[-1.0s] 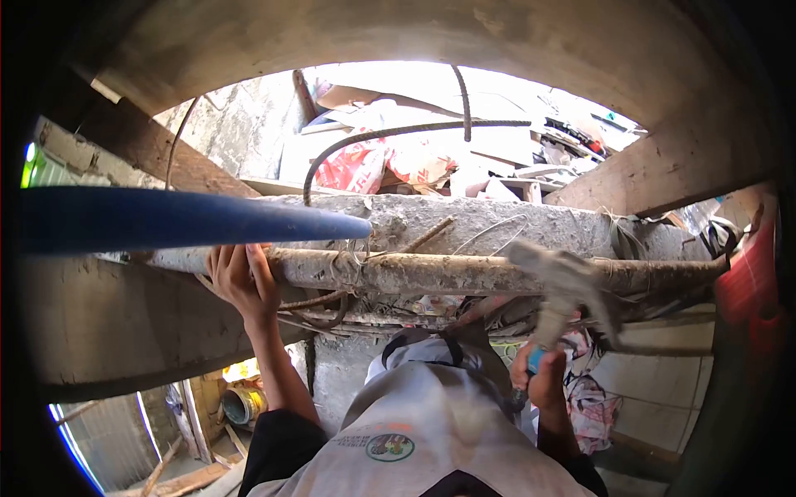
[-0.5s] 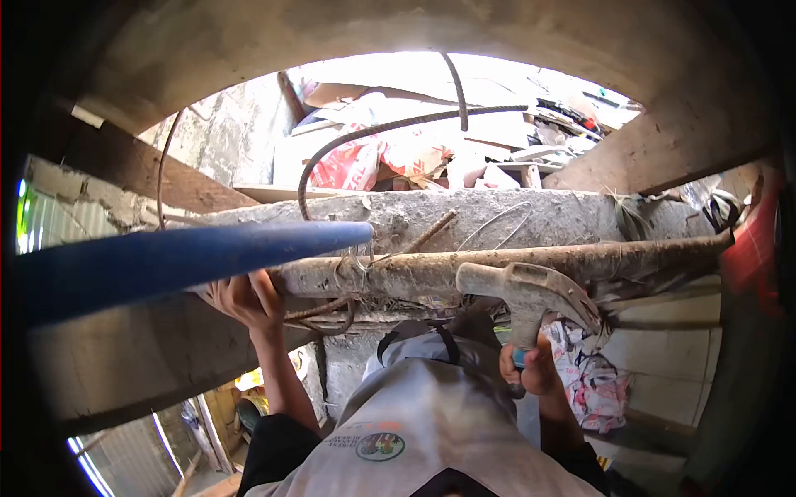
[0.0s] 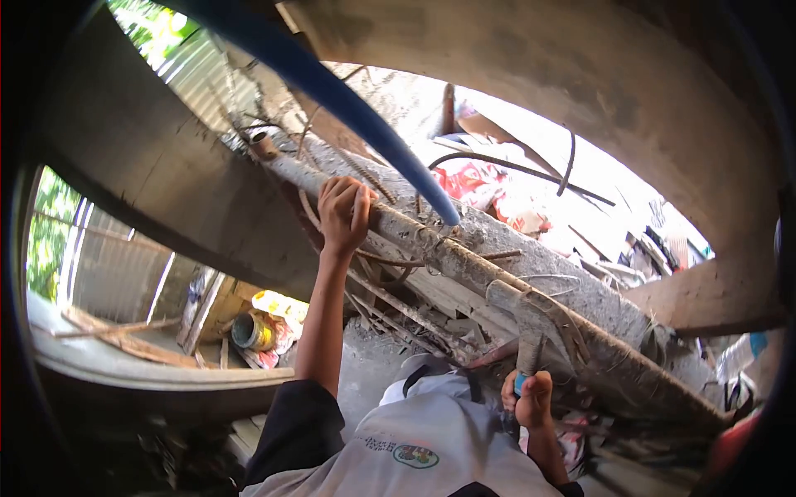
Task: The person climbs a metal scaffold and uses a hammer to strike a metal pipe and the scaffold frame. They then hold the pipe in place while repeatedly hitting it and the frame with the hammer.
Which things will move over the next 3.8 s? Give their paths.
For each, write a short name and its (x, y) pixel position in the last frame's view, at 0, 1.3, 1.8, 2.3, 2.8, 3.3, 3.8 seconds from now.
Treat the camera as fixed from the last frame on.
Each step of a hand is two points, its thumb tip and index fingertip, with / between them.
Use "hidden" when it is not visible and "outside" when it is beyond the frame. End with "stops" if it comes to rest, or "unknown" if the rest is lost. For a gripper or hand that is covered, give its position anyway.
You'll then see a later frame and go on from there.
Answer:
claw hammer with blue grip: (530, 348) (413, 245) (405, 240) (382, 215) (381, 217) (340, 201) (331, 201)
left hand: (363, 188)/(369, 198) (256, 124)/(245, 116) (267, 122)/(271, 127) (265, 123)/(270, 132) stops
right hand: (531, 381)/(510, 397) (398, 273)/(408, 309) (388, 261)/(390, 300) (363, 235)/(366, 276) (352, 235)/(359, 276) (322, 216)/(324, 252) (314, 217)/(321, 252)

